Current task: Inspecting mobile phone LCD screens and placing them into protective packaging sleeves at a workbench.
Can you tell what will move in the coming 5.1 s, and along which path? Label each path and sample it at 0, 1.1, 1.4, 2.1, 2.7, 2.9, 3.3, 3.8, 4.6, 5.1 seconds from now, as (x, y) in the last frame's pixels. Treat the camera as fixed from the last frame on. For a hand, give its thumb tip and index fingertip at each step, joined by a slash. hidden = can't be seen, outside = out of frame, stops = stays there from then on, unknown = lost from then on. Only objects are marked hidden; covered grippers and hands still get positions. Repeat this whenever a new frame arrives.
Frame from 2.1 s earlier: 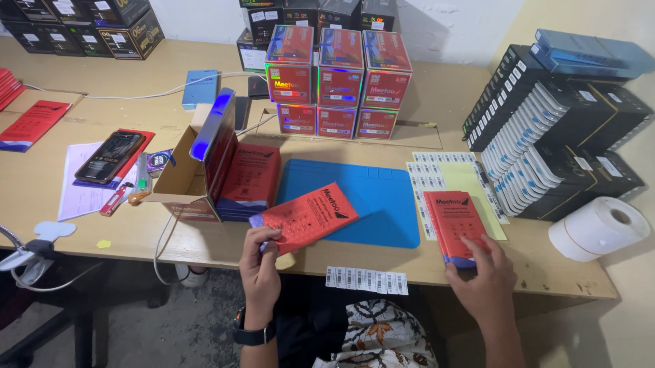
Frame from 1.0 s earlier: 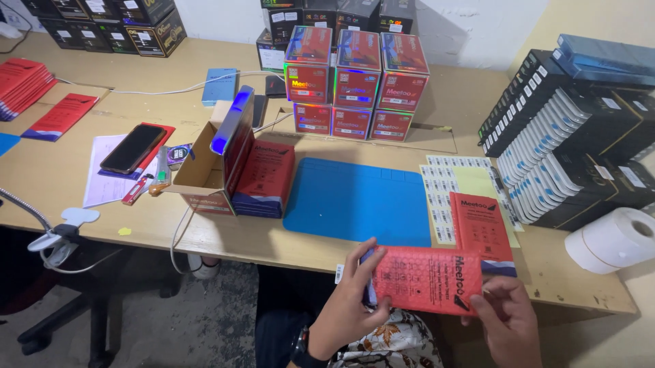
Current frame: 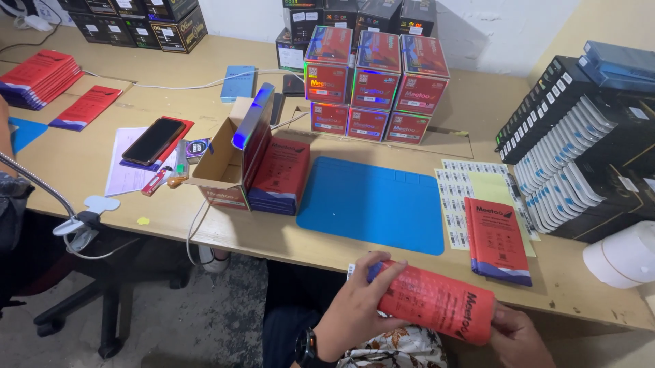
red Meetoo packaging sleeve: (432, 301) (327, 214) stops
phone LCD screen with printed film: hidden (451, 323) (407, 262) (379, 245) (364, 239) (360, 236) (379, 242) (391, 249) (387, 245) (384, 244)
left hand: (407, 320)/(402, 262) (412, 323)/(441, 302) (379, 301)/(389, 245) (374, 307)/(356, 233) (357, 304)/(342, 231) (353, 301)/(341, 227) (377, 304)/(359, 232) (396, 298)/(370, 241) (385, 285)/(371, 240) (383, 284)/(372, 241)
right hand: (469, 322)/(465, 313) (478, 294)/(474, 280) (468, 304)/(456, 300) (398, 350)/(375, 318) outside/(372, 356) outside/(374, 367) (396, 342)/(391, 318) (399, 312)/(397, 292) (413, 308)/(411, 279) (411, 308)/(407, 281)

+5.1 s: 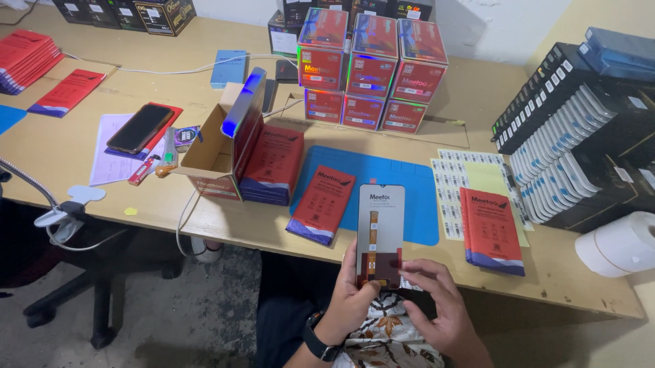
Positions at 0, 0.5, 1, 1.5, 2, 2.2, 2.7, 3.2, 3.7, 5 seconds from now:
phone LCD screen with printed film: (380, 236) (378, 235) (380, 236) (387, 244) (394, 247) (393, 245) (395, 244) (404, 251) (403, 253) (435, 294)
left hand: (378, 276)/(368, 233) (377, 275)/(367, 234) (379, 277)/(369, 233) (386, 279)/(376, 239) (393, 286)/(383, 241) (394, 285)/(383, 240) (399, 285)/(389, 241) (412, 286)/(401, 242) (411, 293)/(393, 242) (414, 336)/(433, 273)
right hand: (406, 301)/(403, 273) (405, 300)/(399, 274) (406, 301)/(402, 277) (387, 307)/(423, 258) (386, 304)/(421, 259) (388, 305)/(424, 258) (417, 303)/(427, 261) (400, 306)/(434, 260) (433, 313)/(429, 290) (490, 256)/(471, 263)

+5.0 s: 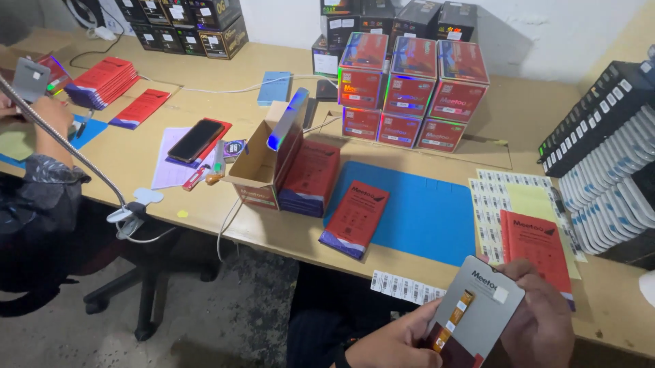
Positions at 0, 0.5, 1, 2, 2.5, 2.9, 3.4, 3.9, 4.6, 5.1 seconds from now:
phone LCD screen with printed film: (469, 318) (472, 317) (443, 261) (472, 275) (474, 278) (475, 279) (475, 280) (474, 279) (471, 283) (458, 290)
left hand: (445, 358)/(468, 295) (445, 355)/(462, 293) (431, 304)/(432, 245) (459, 330)/(480, 304) (459, 331)/(483, 309) (459, 335)/(484, 311) (460, 340)/(484, 310) (461, 338)/(483, 310) (464, 340)/(481, 322) (470, 356)/(473, 346)
right hand: (532, 284)/(510, 290) (519, 283)/(490, 266) (457, 267)/(466, 227) (473, 265)/(466, 238) (476, 266)/(468, 240) (477, 268)/(469, 239) (475, 270)/(468, 244) (475, 268)/(468, 242) (472, 272)/(464, 246) (456, 280)/(447, 253)

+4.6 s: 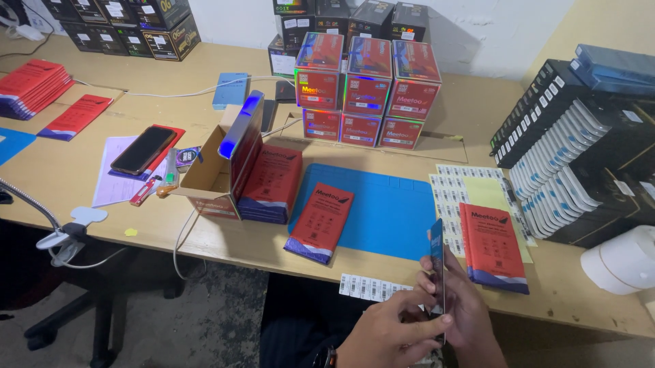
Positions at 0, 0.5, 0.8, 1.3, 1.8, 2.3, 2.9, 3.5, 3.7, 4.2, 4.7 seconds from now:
phone LCD screen with printed film: (438, 280) (426, 289) (420, 297) (421, 299) (421, 299) (417, 301) (405, 328) (440, 298) (434, 303) (417, 296) (398, 275)
left hand: (434, 338)/(449, 319) (440, 354)/(443, 344) (434, 339)/(434, 334) (436, 340)/(434, 335) (436, 341)/(435, 334) (432, 336)/(431, 331) (391, 275)/(401, 281) outside/(410, 336) (404, 355)/(409, 343) (375, 326)/(375, 327) (365, 311)/(360, 313)
right hand: (438, 269)/(429, 243) (424, 278)/(414, 251) (415, 290)/(408, 252) (415, 292)/(407, 249) (418, 292)/(408, 249) (417, 296)/(404, 256) (405, 335)/(386, 271) (440, 285)/(443, 256) (439, 279)/(450, 265) (477, 277)/(460, 255) (453, 262)/(451, 257)

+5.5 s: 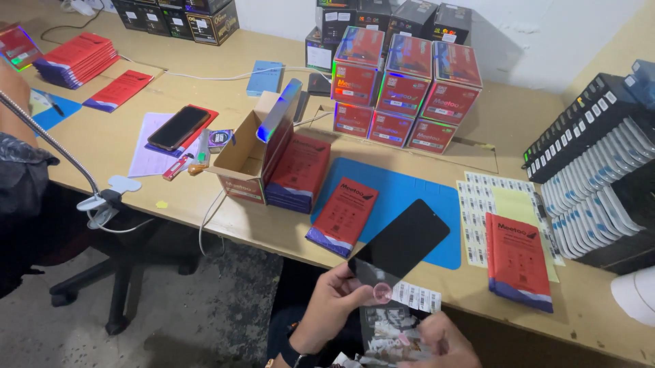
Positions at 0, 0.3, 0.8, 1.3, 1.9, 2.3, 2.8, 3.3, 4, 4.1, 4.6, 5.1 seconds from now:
phone LCD screen with printed film: (399, 244) (412, 273) (415, 292) (417, 290) (415, 303) (418, 298) (415, 287) (411, 295) (407, 227) (410, 231) (411, 235) (424, 248)
left hand: (376, 288)/(376, 272) (363, 304)/(376, 280) (361, 297)/(370, 281) (362, 279)/(370, 286) (358, 274)/(363, 287) (361, 282)/(367, 291) (365, 274)/(362, 286) (362, 283)/(371, 290) (382, 272)/(371, 263) (385, 277)/(374, 268) (395, 284)/(386, 266) (398, 290)/(406, 274)
right hand: (400, 358)/(433, 356) (478, 359)/(489, 363) (469, 365)/(474, 338) (501, 315)/(491, 296) (489, 333)/(479, 322) (489, 313)/(484, 313) (489, 280)/(483, 277) (488, 302)/(490, 299) (383, 313)/(370, 272) (385, 309)/(370, 270) (444, 268)/(435, 236) (413, 295)/(411, 273)

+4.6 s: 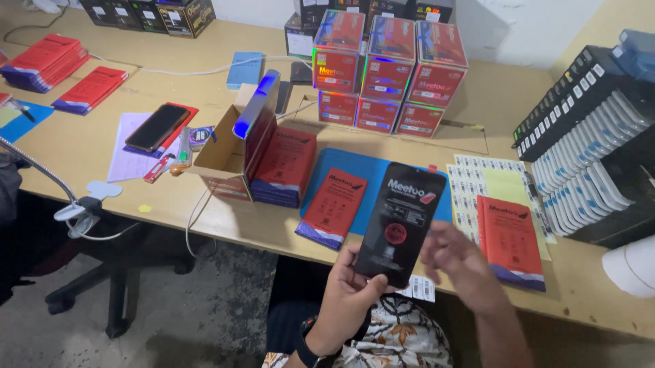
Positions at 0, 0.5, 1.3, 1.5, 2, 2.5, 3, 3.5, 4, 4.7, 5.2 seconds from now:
phone LCD screen with printed film: (400, 226) (414, 238) (396, 249) (386, 255) (388, 254) (388, 254) (382, 254) (382, 256) (383, 254) (384, 253) (412, 272)
left hand: (386, 277)/(376, 259) (390, 283)/(397, 265) (382, 278)/(384, 254) (373, 272)/(382, 268) (363, 277)/(383, 261) (365, 275)/(382, 269) (366, 279)/(370, 256) (353, 272)/(374, 264) (372, 286)/(377, 261) (375, 287)/(373, 252) (395, 304)/(400, 267)
right hand: (435, 258)/(424, 225) (406, 286)/(403, 263) (396, 293)/(389, 276) (386, 299)/(380, 279) (392, 299)/(383, 285) (393, 298)/(384, 281) (390, 297)/(381, 281) (388, 299)/(380, 282) (391, 299)/(383, 281) (396, 299)/(392, 268) (422, 270)/(418, 255)

